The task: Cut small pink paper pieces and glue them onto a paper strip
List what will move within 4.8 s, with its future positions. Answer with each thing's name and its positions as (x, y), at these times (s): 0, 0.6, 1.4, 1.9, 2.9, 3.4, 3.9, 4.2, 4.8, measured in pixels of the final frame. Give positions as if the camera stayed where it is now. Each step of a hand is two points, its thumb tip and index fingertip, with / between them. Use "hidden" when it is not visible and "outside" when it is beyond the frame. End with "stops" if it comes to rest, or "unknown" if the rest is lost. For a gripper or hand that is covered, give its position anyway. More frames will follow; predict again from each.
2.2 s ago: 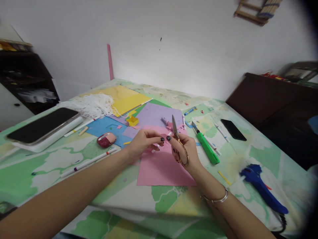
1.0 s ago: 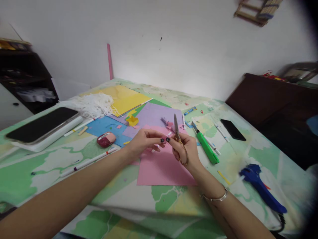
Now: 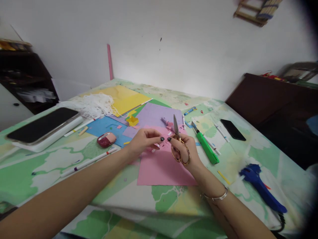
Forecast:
gold-handled scissors: (178, 138) (174, 139) (170, 141) (169, 142) (171, 140) (171, 141) (169, 141) stops
small pink paper piece: (166, 138) (164, 137) (162, 134) stops
left hand: (166, 139)/(163, 140) (165, 136)/(163, 138) (162, 134)/(160, 134) (161, 135)/(161, 133) (161, 134)/(156, 131) (161, 133)/(158, 129) (162, 134)/(161, 132) stops
right hand: (169, 138)/(170, 142) (166, 140)/(167, 143) (165, 145)/(170, 148) (166, 146)/(173, 149) (169, 143)/(172, 146) (168, 144)/(172, 146) (166, 144)/(170, 148) stops

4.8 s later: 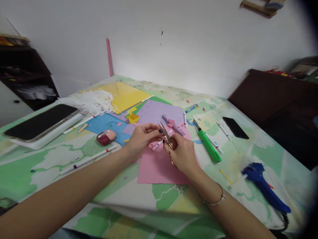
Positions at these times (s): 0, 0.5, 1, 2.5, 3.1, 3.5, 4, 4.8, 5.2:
gold-handled scissors: (169, 139) (170, 140) (170, 140) (170, 141) (175, 139) (176, 136) (174, 138) (178, 136) (178, 136)
small pink paper piece: (163, 131) (163, 131) (163, 131) (160, 133) (159, 134) (164, 138) (163, 139) (166, 137) (166, 136)
left hand: (163, 131)/(163, 129) (164, 131)/(163, 129) (163, 132)/(163, 129) (160, 134)/(161, 132) (159, 133)/(159, 130) (164, 137)/(162, 132) (166, 140)/(163, 137) (168, 143)/(167, 135) (167, 138)/(167, 134)
right hand: (167, 142)/(170, 145) (167, 142)/(171, 146) (169, 142)/(171, 147) (170, 143)/(172, 149) (171, 139)/(177, 147) (167, 138)/(167, 138) (166, 141)/(166, 141) (170, 137)/(173, 143) (169, 137)/(174, 145)

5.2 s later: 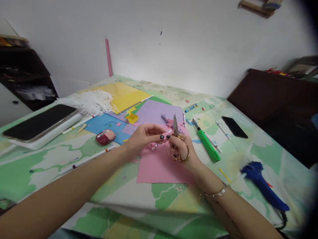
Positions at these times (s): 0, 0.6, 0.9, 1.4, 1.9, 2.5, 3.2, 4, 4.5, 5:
gold-handled scissors: (177, 135) (172, 139) (173, 138) (175, 137) (174, 136) (184, 132) (193, 129) (176, 153) (173, 153) (171, 155)
small pink paper piece: (165, 135) (164, 138) (162, 138) (164, 137) (164, 136) (154, 128) (150, 130) (150, 130) hidden hidden
small pink paper piece: hidden hidden hidden hidden hidden hidden (143, 128) (144, 128) (146, 122) (164, 136)
left hand: (166, 137)/(166, 133) (164, 137)/(160, 135) (164, 138)/(162, 139) (164, 137)/(163, 135) (163, 138)/(163, 131) (154, 128)/(152, 124) (141, 120)/(142, 118) (143, 128)/(144, 126) (145, 126)/(144, 125) (165, 140)/(161, 138)
right hand: (168, 136)/(173, 145) (164, 142)/(164, 138) (164, 139)/(164, 140) (166, 138)/(168, 142) (167, 138)/(170, 143) (175, 133)/(177, 136) (180, 129)/(183, 132) (190, 156)/(177, 155) (180, 148)/(171, 149) (168, 137)/(169, 135)

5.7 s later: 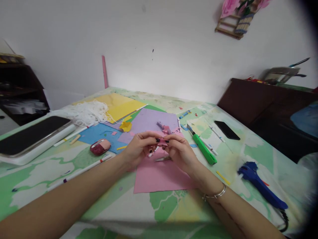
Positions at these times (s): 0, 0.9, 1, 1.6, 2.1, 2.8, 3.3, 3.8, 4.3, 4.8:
gold-handled scissors: (166, 159) (166, 159) (166, 159) (166, 159) (166, 159) (166, 159) (166, 159) (166, 159) (170, 157) (177, 143)
small pink paper piece: (162, 141) (162, 140) (161, 139) (162, 140) (162, 140) (160, 144) (161, 145) (160, 140) (152, 131) (146, 126)
left hand: (159, 141)/(160, 138) (163, 141)/(162, 139) (163, 141)/(162, 140) (163, 140)/(161, 144) (164, 142)/(162, 144) (159, 145)/(160, 149) (155, 145)/(158, 150) (161, 140)/(159, 141) (153, 135)/(150, 130) (150, 129)/(148, 126)
right hand: (167, 143)/(165, 139) (163, 143)/(163, 137) (163, 143)/(163, 137) (163, 142)/(163, 138) (163, 142)/(162, 139) (163, 145)/(162, 146) (166, 146)/(162, 146) (165, 142)/(164, 142) (184, 159)/(180, 158) (183, 151)/(177, 142)

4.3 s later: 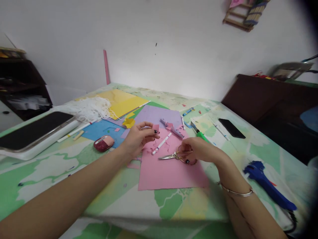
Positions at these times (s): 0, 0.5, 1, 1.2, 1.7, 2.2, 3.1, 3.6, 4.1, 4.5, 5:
gold-handled scissors: (175, 155) (183, 141) (171, 141) (169, 142) (168, 142) (168, 142) (170, 143) (171, 143) (173, 141) (176, 136) (172, 140)
small pink paper piece: (156, 128) (151, 122) (160, 129) (160, 129) (161, 130) (161, 131) (159, 133) (158, 134) (157, 135) (158, 134) (164, 141)
left hand: (158, 132)/(154, 127) (155, 126)/(152, 123) (164, 132)/(161, 133) (164, 131)/(161, 134) (164, 132)/(160, 135) (164, 132)/(160, 134) (161, 134)/(160, 135) (160, 136)/(159, 137) (159, 137)/(157, 138) (161, 137)/(158, 136) (165, 145)/(165, 146)
right hand: (188, 157)/(184, 156) (188, 149)/(182, 140) (160, 148)/(174, 149) (158, 149)/(172, 150) (158, 147)/(172, 151) (159, 147)/(173, 151) (162, 148)/(174, 150) (163, 149)/(178, 151) (165, 147)/(180, 149) (168, 140)/(180, 146) (167, 144)/(167, 144)

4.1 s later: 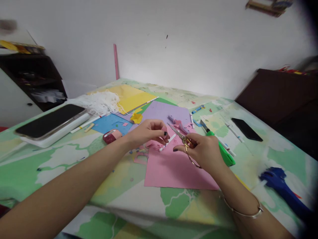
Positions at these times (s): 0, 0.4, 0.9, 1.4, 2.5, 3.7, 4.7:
small pink paper piece: (166, 131) (167, 130) (173, 138) (174, 136) (174, 135) stops
left hand: (168, 134)/(166, 135) (169, 135)/(167, 133) (174, 143)/(173, 144) (177, 138)/(172, 139) (176, 137)/(174, 138) (175, 137)/(173, 128) (174, 131)/(174, 130)
right hand: (174, 145)/(190, 148) (178, 138)/(189, 144) (176, 142)/(176, 142) (177, 139)/(176, 141) (177, 138)/(178, 142) (178, 137)/(180, 141) (178, 136)/(181, 138)

